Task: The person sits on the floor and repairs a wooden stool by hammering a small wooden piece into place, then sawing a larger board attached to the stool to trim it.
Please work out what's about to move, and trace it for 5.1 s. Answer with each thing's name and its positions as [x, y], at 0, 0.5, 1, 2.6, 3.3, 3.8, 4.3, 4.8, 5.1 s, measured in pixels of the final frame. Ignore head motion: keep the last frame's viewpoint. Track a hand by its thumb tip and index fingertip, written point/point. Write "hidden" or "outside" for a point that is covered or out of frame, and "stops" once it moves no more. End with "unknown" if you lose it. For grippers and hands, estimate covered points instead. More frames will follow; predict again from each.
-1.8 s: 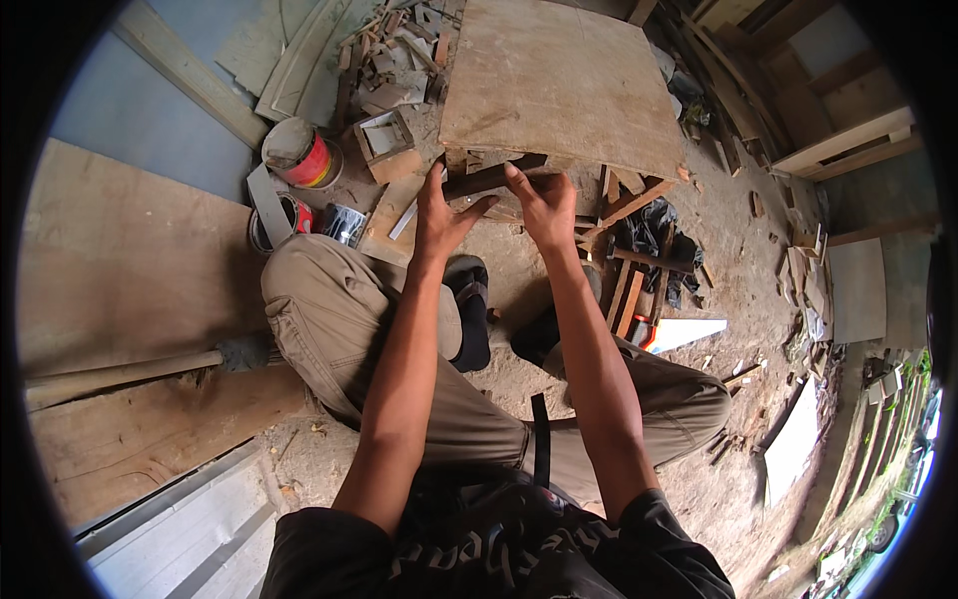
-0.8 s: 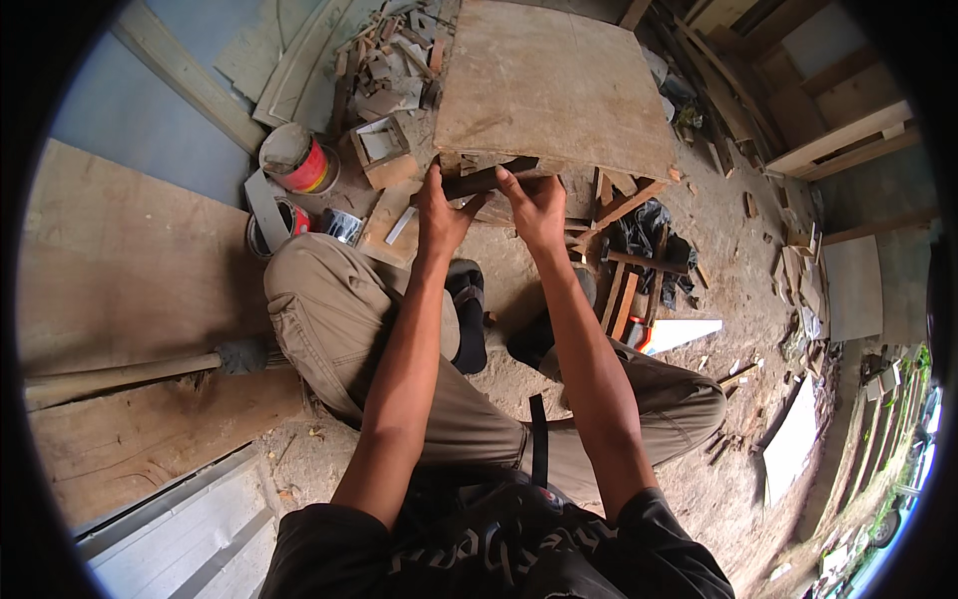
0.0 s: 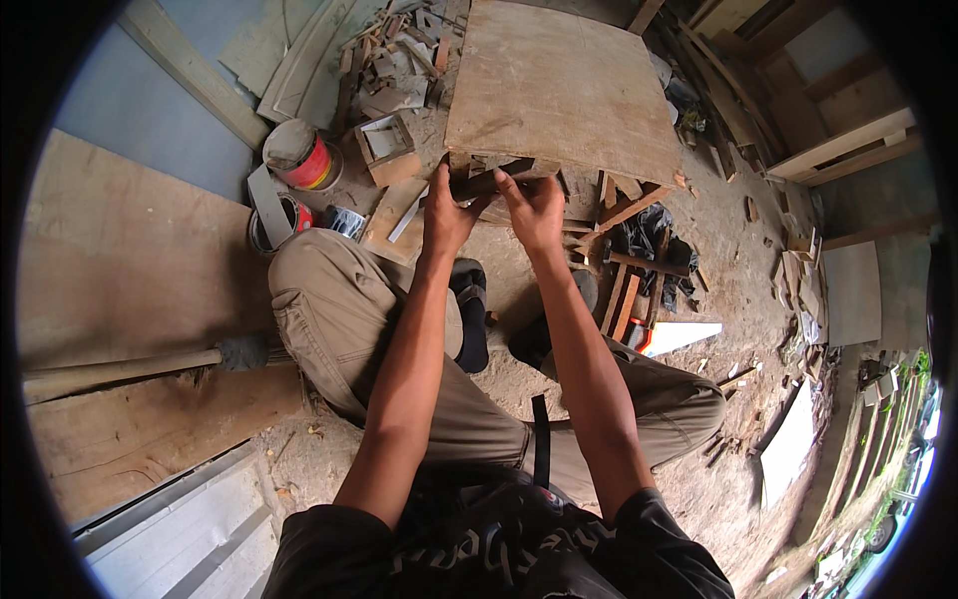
dark wooden strip with angled end: [486, 180] [484, 180] [485, 176] [455, 182] [421, 198] [429, 189] [440, 190] [458, 185] [474, 186]
left hand: [489, 191]/[461, 162] [483, 189]/[459, 159] [485, 189]/[454, 158] [464, 195]/[435, 159] [440, 208]/[411, 187] [449, 202]/[420, 183] [456, 204]/[427, 177] [471, 203]/[435, 162] [486, 204]/[452, 163]
right hand: [500, 173]/[512, 169] [497, 172]/[504, 178] [504, 187]/[517, 170] [615, 277]/[626, 269] [618, 244]/[634, 238] [634, 250]/[639, 242] [633, 248]/[634, 246] [610, 256]/[614, 253] [585, 279]/[587, 277]

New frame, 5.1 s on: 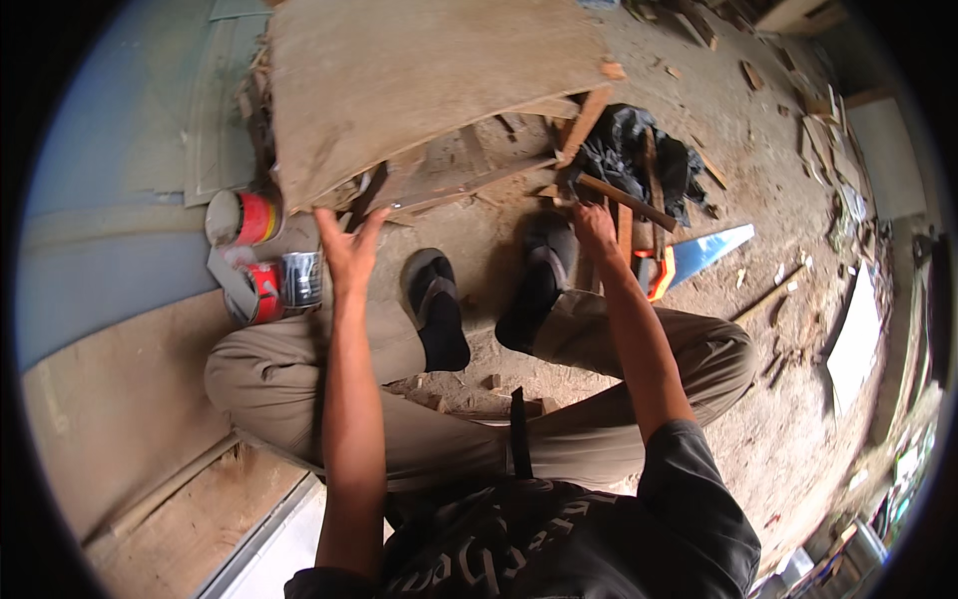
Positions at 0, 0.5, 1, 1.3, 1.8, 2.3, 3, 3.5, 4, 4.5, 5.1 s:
dark wooden strip with angled end: [368, 195] [385, 184] [390, 176] [394, 175] [394, 176] [405, 182] [404, 203] stops
small pencil: hidden hidden [584, 197] [549, 182] [425, 200] hidden hidden hidden hidden hidden hidden
left hand: [387, 209]/[336, 183] [397, 199]/[350, 185] [392, 195]/[350, 186] [401, 193]/[355, 176] [403, 193]/[362, 179] [410, 197]/[366, 177] [422, 211]/[363, 183] [425, 216]/[361, 182] [424, 214]/[363, 181] [419, 213]/[363, 182] [416, 212]/[366, 184]
right hand: [574, 216]/[576, 213] [596, 196]/[605, 192] [573, 190]/[578, 187] [544, 179]/[539, 176] [434, 204]/[429, 200] [433, 187]/[423, 177] [442, 186]/[440, 164] [450, 175]/[448, 151] [452, 183]/[449, 157] [445, 199]/[444, 171] [444, 182]/[441, 157]

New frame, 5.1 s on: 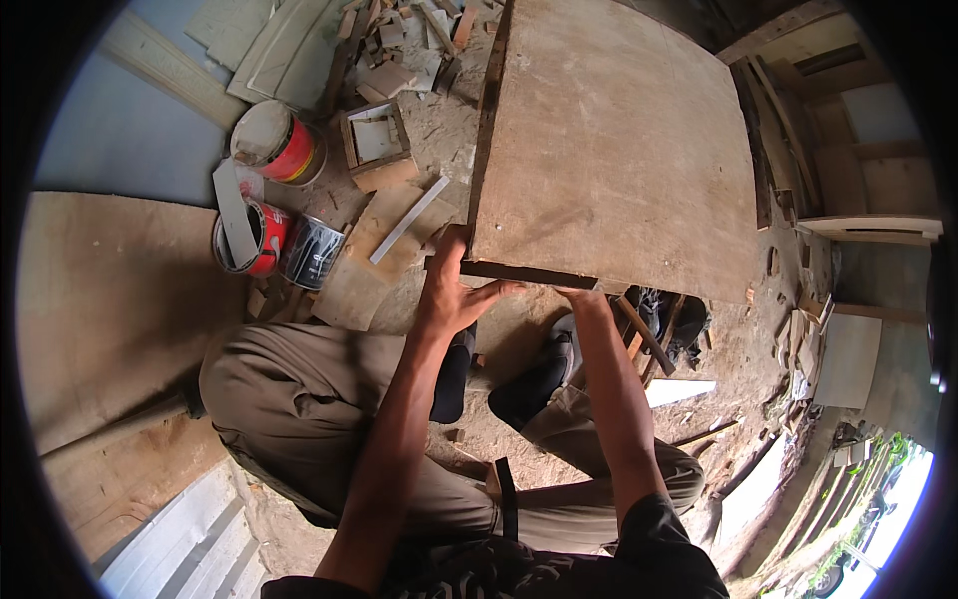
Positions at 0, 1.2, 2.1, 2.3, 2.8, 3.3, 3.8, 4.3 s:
dark wooden strip with angled end: [515, 273] [511, 274] [520, 246] [517, 241] [520, 242] stops
small pencil: hidden hidden [589, 271] [592, 256] [587, 263] [607, 247] [600, 238] [608, 262]
left hand: [523, 288]/[490, 230] [521, 288]/[488, 236] [514, 261]/[481, 224] [512, 258]/[482, 218] [515, 258]/[480, 218] [518, 258]/[481, 211] [510, 254]/[481, 212] [520, 257]/[487, 212]
right hand: [527, 251]/[533, 224] [518, 256]/[524, 230] [590, 253]/[585, 260] [589, 242]/[581, 249] [616, 252]/[610, 259] [605, 243]/[591, 244] [584, 234]/[572, 236] [629, 248]/[624, 258]

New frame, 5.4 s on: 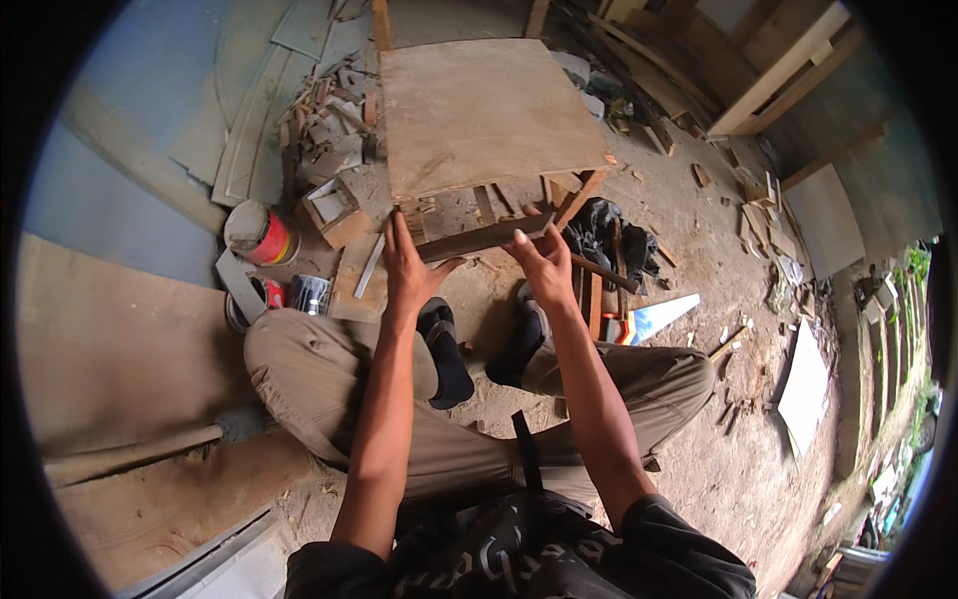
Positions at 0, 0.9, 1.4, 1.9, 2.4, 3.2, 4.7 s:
dark wooden strip with angled end: [482, 238] [552, 304] [562, 310] [563, 312] [562, 312] [553, 309] [487, 301]
left hand: [460, 260]/[397, 209] [504, 248]/[473, 230] [560, 289]/[558, 296] [560, 287]/[559, 297] [558, 286]/[557, 297] [548, 293]/[548, 301] [488, 281]/[490, 287]
right hand: [522, 234]/[524, 213] [617, 279]/[597, 250] [620, 281]/[598, 255] [618, 279]/[597, 257] [615, 280]/[596, 256] [600, 283]/[590, 267] [591, 317]/[600, 316]

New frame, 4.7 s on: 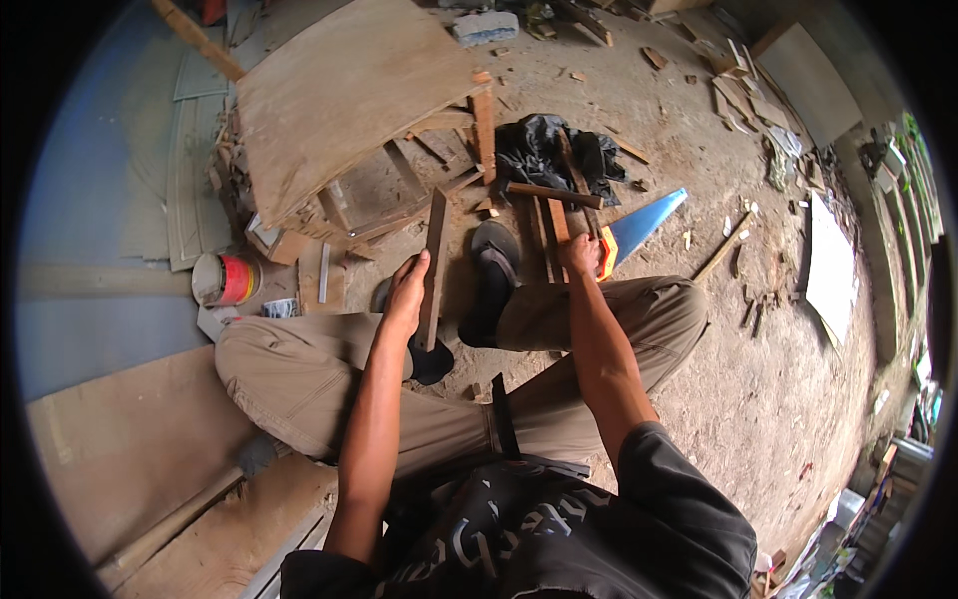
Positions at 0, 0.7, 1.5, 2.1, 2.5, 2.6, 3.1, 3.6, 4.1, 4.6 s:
dark wooden strip with angled end: [433, 270] [467, 253] [406, 85] [438, 91] [425, 109] [424, 111] [419, 117] [407, 121] stops
handsaw with orange handle: [635, 231] [645, 229] [660, 224] [721, 59] hidden hidden outside [473, 70] [422, 31] outside
left hand: [424, 251]/[434, 252] [460, 233]/[470, 241] [431, 84]/[425, 59] [444, 86]/[436, 69] [466, 85]/[472, 56] [464, 85]/[470, 56] [461, 95]/[468, 58] [461, 82]/[467, 62] [463, 92]/[473, 62] [464, 93]/[474, 63]
right hand: [569, 245]/[581, 240] [583, 250]/[592, 248] [617, 233]/[626, 241] [591, 272]/[582, 281] [503, 274]/[522, 276] [489, 267]/[510, 267] [452, 270]/[484, 270] [445, 275]/[471, 273] [456, 241]/[483, 250] [465, 228]/[480, 234]

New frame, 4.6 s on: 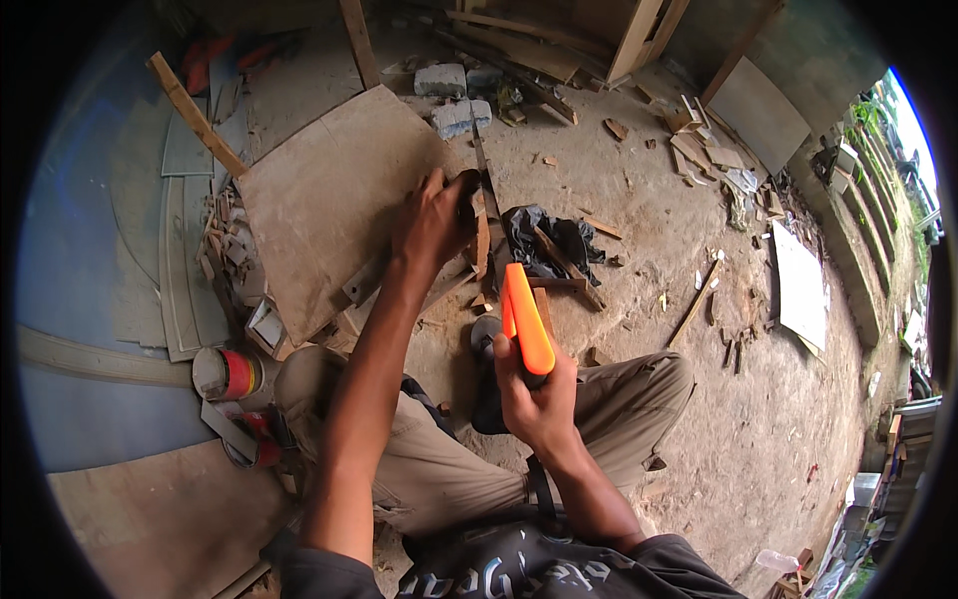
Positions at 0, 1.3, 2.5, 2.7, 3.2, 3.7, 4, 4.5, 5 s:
handsaw with orange handle: [506, 256] [511, 298] [515, 274] [496, 230] [497, 259] [499, 245] [516, 270] [514, 285] [512, 279]
left hand: [462, 208]/[470, 177] [461, 210]/[468, 173] [466, 206]/[458, 191] [456, 200]/[460, 190] [452, 195]/[454, 185] [455, 193]/[451, 186] [458, 206]/[454, 196] [457, 197]/[469, 180] [453, 201]/[451, 198]
right hand: [497, 352]/[507, 354] [501, 392]/[510, 387] [503, 361]/[509, 353] [487, 320]/[493, 325] [493, 356]/[499, 360] [500, 338]/[501, 346] [514, 356]/[515, 366] [509, 370]/[510, 369] [502, 352]/[507, 361]

